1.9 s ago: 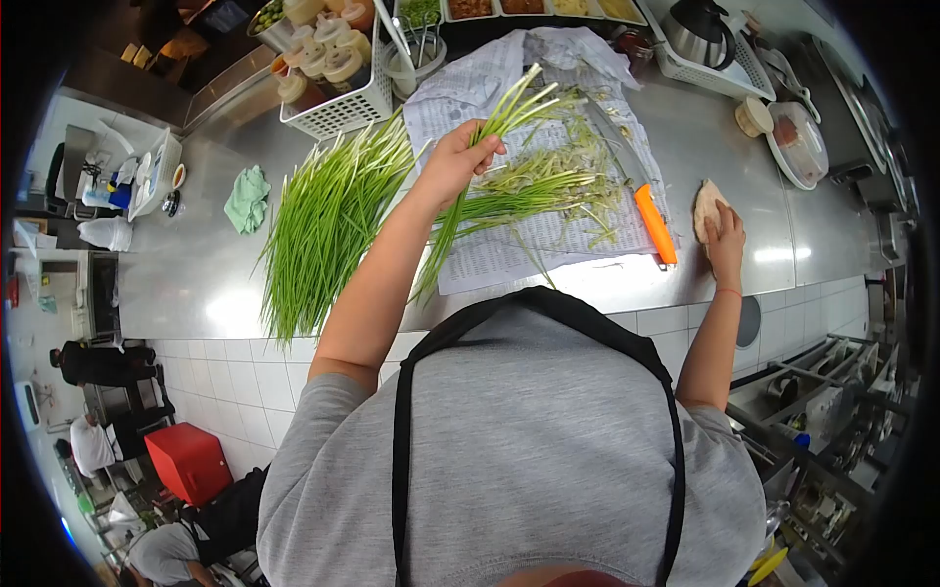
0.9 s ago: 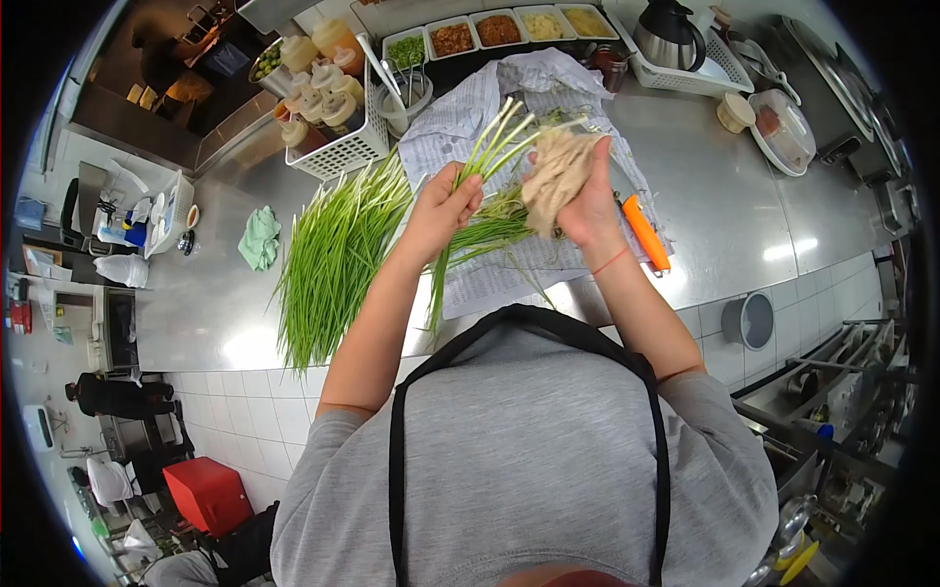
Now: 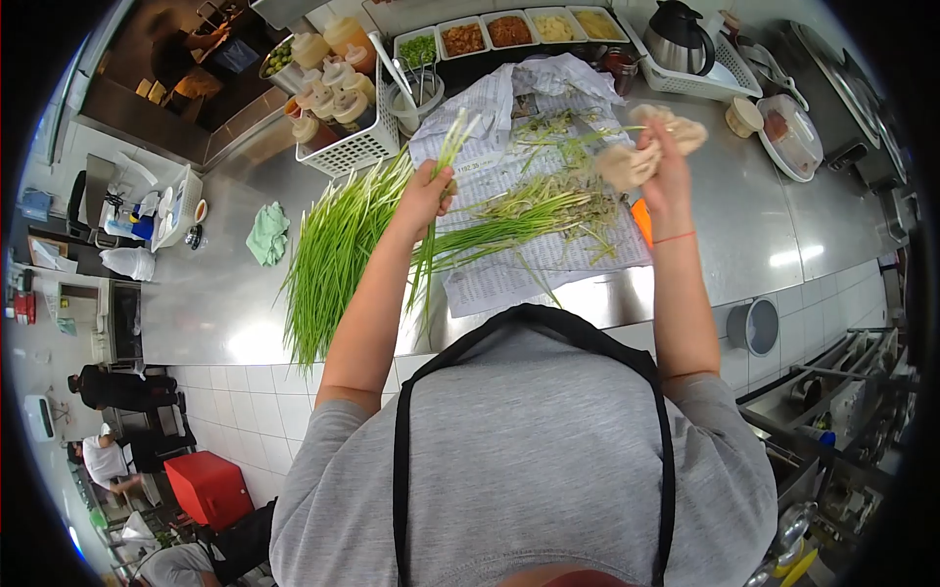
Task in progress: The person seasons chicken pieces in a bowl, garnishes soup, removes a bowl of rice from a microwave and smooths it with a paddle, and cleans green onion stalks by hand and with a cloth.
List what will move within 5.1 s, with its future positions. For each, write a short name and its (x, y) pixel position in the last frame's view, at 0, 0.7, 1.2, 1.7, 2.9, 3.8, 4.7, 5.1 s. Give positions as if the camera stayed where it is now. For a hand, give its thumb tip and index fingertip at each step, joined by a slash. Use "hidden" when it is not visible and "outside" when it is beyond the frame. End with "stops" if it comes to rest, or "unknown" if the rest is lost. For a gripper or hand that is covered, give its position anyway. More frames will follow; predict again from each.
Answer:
beige cloth: (648, 148) (580, 134) (571, 170) (536, 207) (535, 190) (548, 169) (720, 200) (720, 200)
small bunch of green onions: (438, 175) (495, 177) (486, 169) (510, 177) (508, 188) (504, 196) (503, 196) (492, 195)
left hand: (451, 168)/(450, 177) (502, 164)/(505, 175) (502, 167)/(503, 167) (523, 190)/(529, 182) (514, 199)/(517, 188) (510, 210)/(510, 218) (502, 202)/(494, 201) (491, 205)/(485, 201)
right hand: (654, 124)/(653, 123) (550, 132)/(550, 124) (619, 144)/(566, 134) (549, 185)/(518, 176) (539, 156)/(539, 147) (550, 144)/(546, 135) (571, 164)/(569, 145) (609, 115)/(609, 113)

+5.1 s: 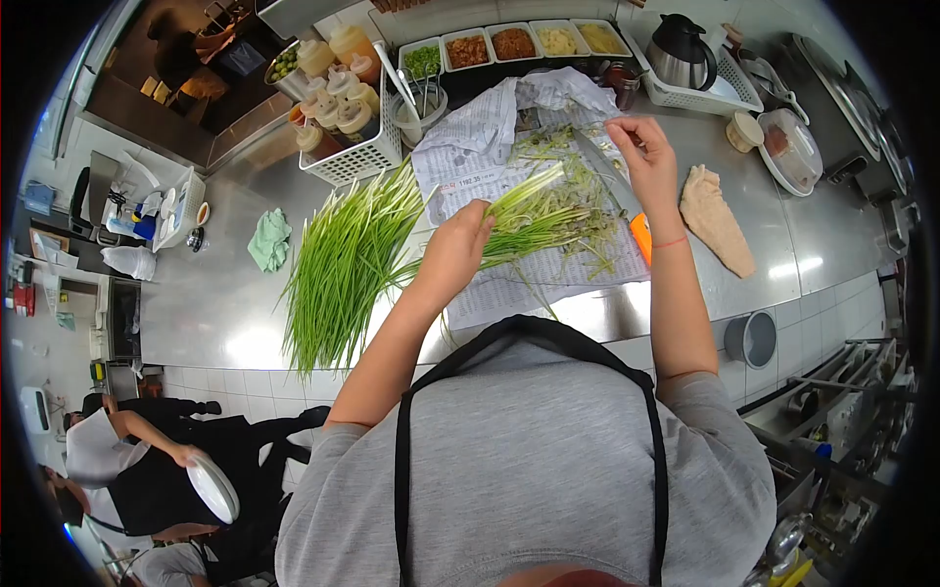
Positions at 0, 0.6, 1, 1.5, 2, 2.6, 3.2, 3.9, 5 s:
beige cloth: (715, 220) (715, 220) (715, 220) (715, 220) (715, 220) (718, 203) (532, 215) (596, 184) (509, 215)
small bunch of green onions: (492, 211) (482, 207) (508, 211) (495, 214) (501, 210) (504, 213) (514, 223) (492, 206) (491, 202)
left hand: (491, 221)/(486, 217) (494, 213)/(496, 217) (523, 221)/(528, 216) (507, 220)/(512, 213) (510, 216)/(513, 202) (511, 221)/(518, 220) (519, 232)/(531, 222) (495, 212)/(503, 217) (496, 218)/(500, 204)
right hand: (610, 133)/(610, 131) (681, 174)/(692, 160) (530, 218)/(540, 203) (615, 176)/(615, 163) (603, 207)/(600, 194) (716, 203)/(721, 195) (530, 206)/(522, 197) (636, 167)/(604, 154) (515, 209)/(494, 204)

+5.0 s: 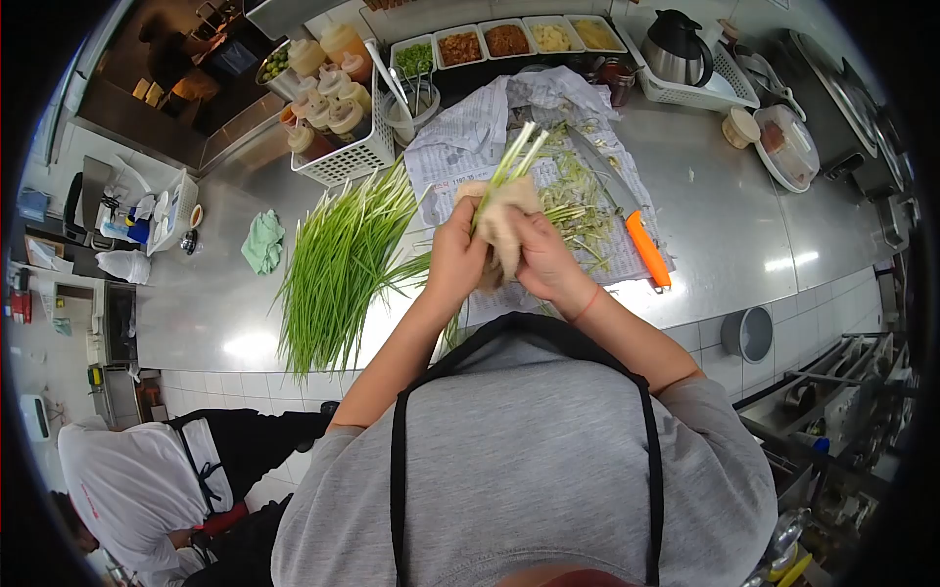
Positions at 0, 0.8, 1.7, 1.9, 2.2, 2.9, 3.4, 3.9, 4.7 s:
beige cloth: (502, 220) (533, 221) (540, 201) (521, 206) (566, 177) (551, 201) (516, 211) (518, 222) (551, 256)
small bunch of green onions: (485, 203) (478, 203) (498, 224) (493, 228) (483, 227) (469, 193) (516, 181) (509, 203) (459, 201)
left hand: (489, 218)/(494, 205) (482, 205)/(485, 214) (496, 217)/(510, 232) (495, 222)/(505, 234) (485, 223)/(490, 236) (473, 187)/(483, 203) (503, 222)/(506, 184) (516, 157)/(481, 105) (392, 124)/(435, 108)
right hand: (509, 210)/(487, 204) (554, 202)/(520, 193) (573, 181)/(530, 174) (534, 193)/(508, 191) (582, 159)/(547, 152) (573, 184)/(539, 176) (520, 189)/(501, 181) (500, 220)/(487, 204) (539, 265)/(525, 251)

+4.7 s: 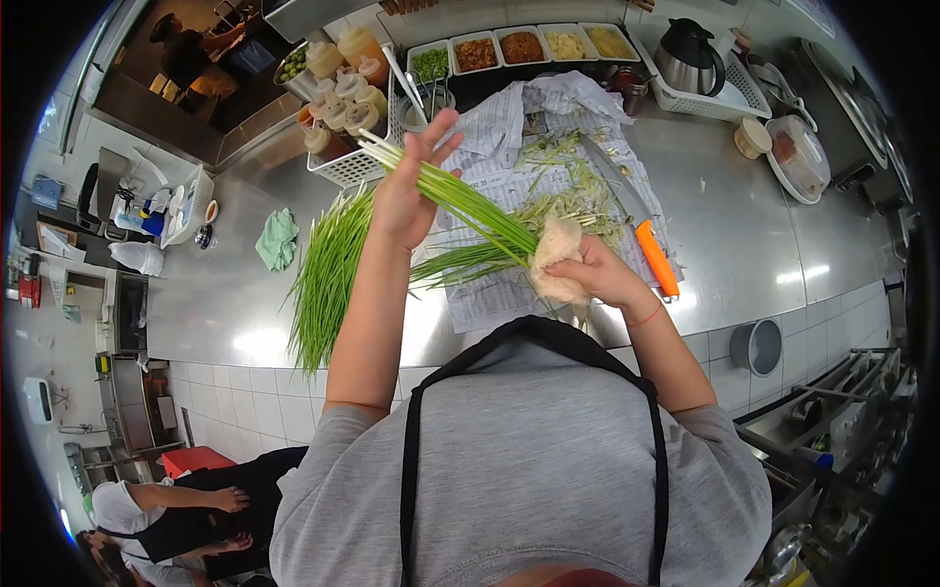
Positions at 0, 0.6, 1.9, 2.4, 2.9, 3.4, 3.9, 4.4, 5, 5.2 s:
beige cloth: (558, 261) (622, 197) (553, 213) (595, 193) (539, 219) (708, 182) (708, 228) stops
small bunch of green onions: (470, 205) (446, 206) (498, 204) (496, 216) (505, 222) (484, 228) (497, 232) (492, 232) (461, 223) (456, 226)
left hand: (406, 128)/(449, 114) (471, 161)/(490, 149) (513, 204)/(517, 215) (515, 216)/(514, 223) (520, 218)/(517, 223) (503, 224)/(506, 233) (522, 229)/(518, 243) (513, 230)/(516, 238) (477, 218)/(486, 229) (474, 221)/(483, 232)
right hand: (547, 270)/(534, 256) (652, 184)/(621, 156) (558, 198)/(544, 182) (628, 163)/(603, 152) (534, 211)/(531, 189) (739, 163)/(731, 148) (616, 204)/(619, 194) (597, 178)/(596, 169) (559, 209)/(555, 199) (569, 206)/(567, 196)

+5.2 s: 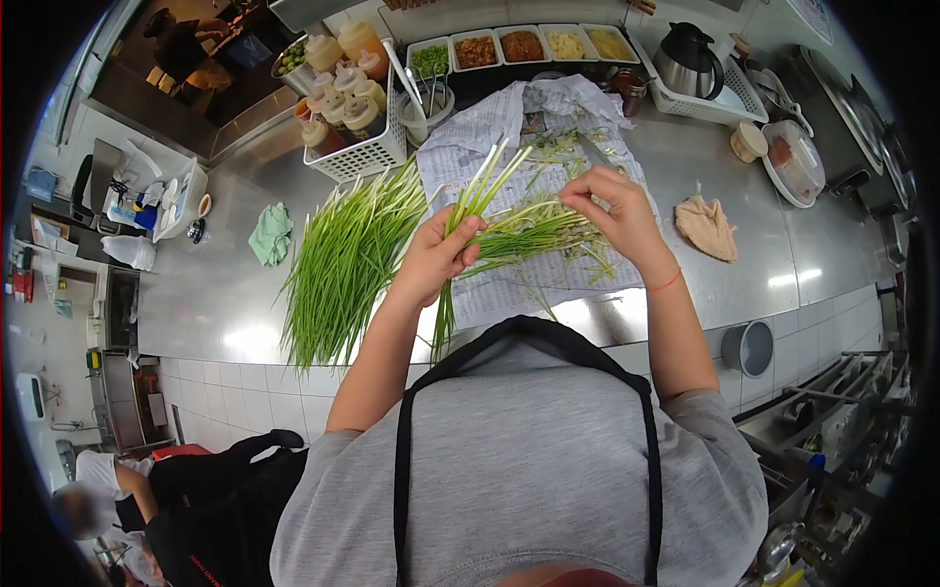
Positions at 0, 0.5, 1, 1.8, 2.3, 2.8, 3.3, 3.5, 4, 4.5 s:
small bunch of green onions: (457, 222) (458, 220) (278, 163) (327, 242) hidden hidden hidden hidden hidden hidden
single green onion stalk: hidden hidden hidden hidden (512, 228) (523, 207) (516, 209) (519, 208) (519, 199) (493, 200)
left hand: (475, 217)/(483, 228) (476, 215)/(484, 226) (285, 158)/(301, 158) (361, 195)/(338, 160) (408, 191)/(394, 160) (531, 217)/(530, 200) (528, 215)/(525, 204) (532, 214)/(528, 204) (520, 209)/(515, 203) (485, 208)/(490, 219)
right hand: (570, 204)/(568, 194) (561, 211)/(561, 205) (601, 152)/(602, 138) (589, 177)/(578, 156) (569, 219)/(571, 217) (583, 190)/(583, 181) (560, 202)/(563, 193) (560, 201)/(562, 198) (584, 173)/(584, 172) (572, 176)/(578, 167)

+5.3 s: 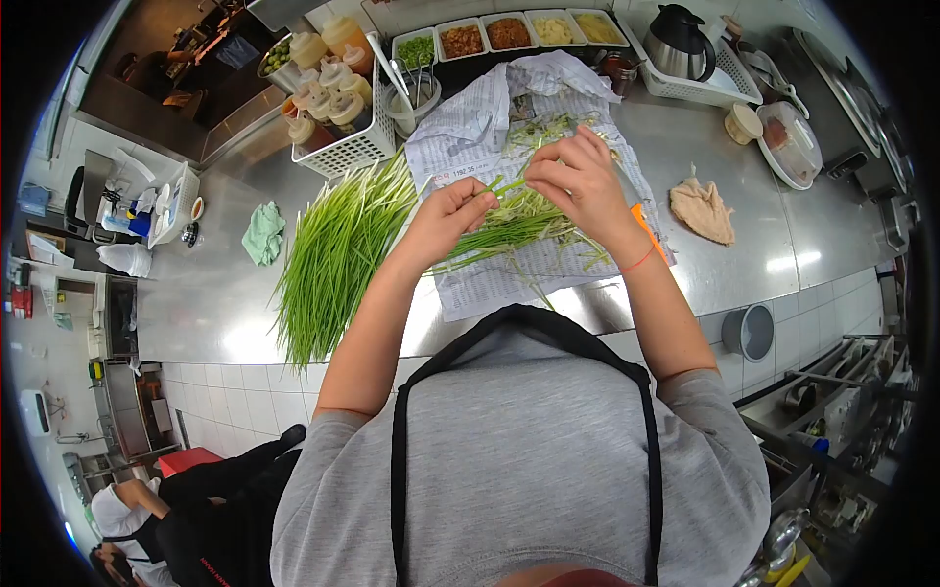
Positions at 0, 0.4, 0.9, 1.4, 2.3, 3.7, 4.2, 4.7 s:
single green onion stalk: (488, 191) (487, 193) (487, 193) (486, 189) (485, 191) (470, 194) (483, 197) (442, 180)
left hand: (492, 196)/(497, 209) (496, 195)/(494, 200) (487, 203)/(485, 210) (489, 199)/(482, 194) (488, 203)/(479, 202) (474, 203)/(465, 202) (485, 206)/(476, 205) (456, 194)/(450, 195)
right hand: (537, 184)/(539, 177) (535, 182)/(537, 178) (555, 180)/(557, 168) (554, 185)/(552, 171) (609, 143)/(614, 140) (596, 153)/(594, 134) (547, 155)/(547, 135) (585, 164)/(583, 149)

